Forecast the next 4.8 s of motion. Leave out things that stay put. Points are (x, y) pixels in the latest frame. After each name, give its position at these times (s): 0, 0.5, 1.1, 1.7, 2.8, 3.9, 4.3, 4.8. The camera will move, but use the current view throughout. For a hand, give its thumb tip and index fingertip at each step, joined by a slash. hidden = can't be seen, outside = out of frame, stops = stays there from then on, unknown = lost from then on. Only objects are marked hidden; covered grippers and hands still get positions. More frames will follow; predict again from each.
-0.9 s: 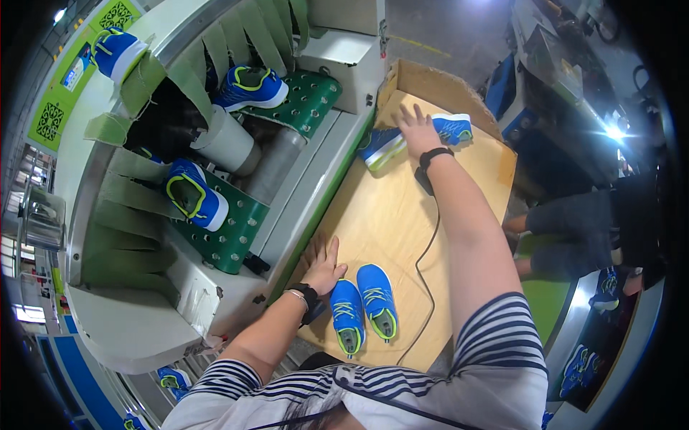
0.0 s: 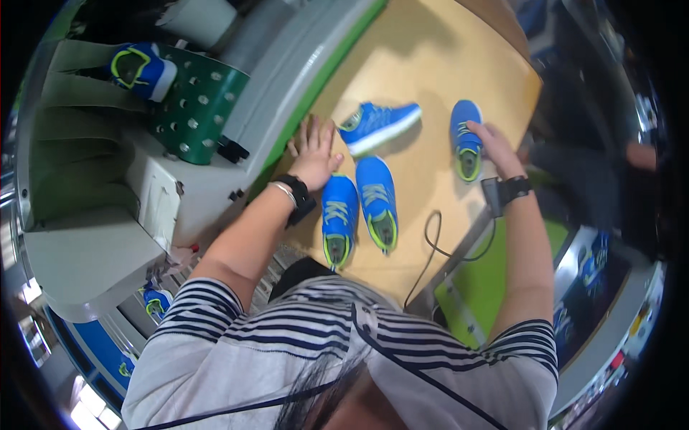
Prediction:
blue sneaker with lime trim: (466, 140) (454, 185) (454, 185) (454, 185) (231, 350) (78, 278) (73, 275) (73, 275)
blue sneaker with lime trim: (379, 127) (408, 139) (478, 228) (458, 203) (216, 348) (69, 263) stops
left hand: (340, 156)/(329, 123) (402, 157)/(395, 115) (454, 220)/(457, 177) (423, 236)/(410, 205) (276, 381)/(269, 370) (222, 362)/(216, 352) (226, 353)/(220, 342) (266, 326)/(266, 312)
right hand: (468, 122)/(471, 134) (466, 280)/(468, 275) (465, 252)/(498, 232) (451, 221)/(481, 196) (249, 367)/(222, 351) (81, 275)/(62, 267) (176, 309)/(162, 309) (354, 355)/(356, 349)

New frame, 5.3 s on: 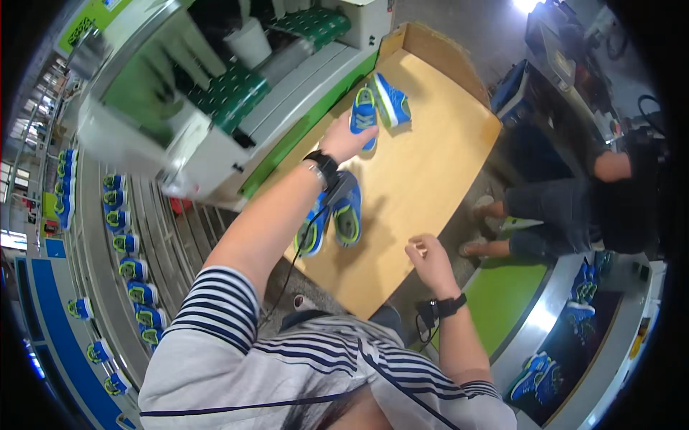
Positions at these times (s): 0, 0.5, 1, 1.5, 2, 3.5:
blue sneaker with lime trim: (364, 116) (350, 139) (401, 185) (248, 76) (217, 69) (217, 69)
blue sneaker with lime trim: (392, 102) (383, 101) (456, 223) (390, 173) (302, 2) (281, 15)
blue sneaker with lime trim: (313, 228) (313, 228) (313, 228) (313, 228) (313, 228) (317, 207)
blue sneaker with lime trim: hidden hidden hidden (376, 117) (376, 117) (378, 218)
left hand: (376, 130)/(348, 115) (347, 153)/(346, 129) (389, 174)/(406, 148) (271, 88)/(227, 71) (292, 159)/(273, 124) (320, 229)/(308, 205)
right hand: (408, 249)/(414, 242) (380, 116)/(404, 116) (440, 245)/(459, 242) (393, 200)/(407, 167) (309, 18)/outside (353, 251)/(390, 220)

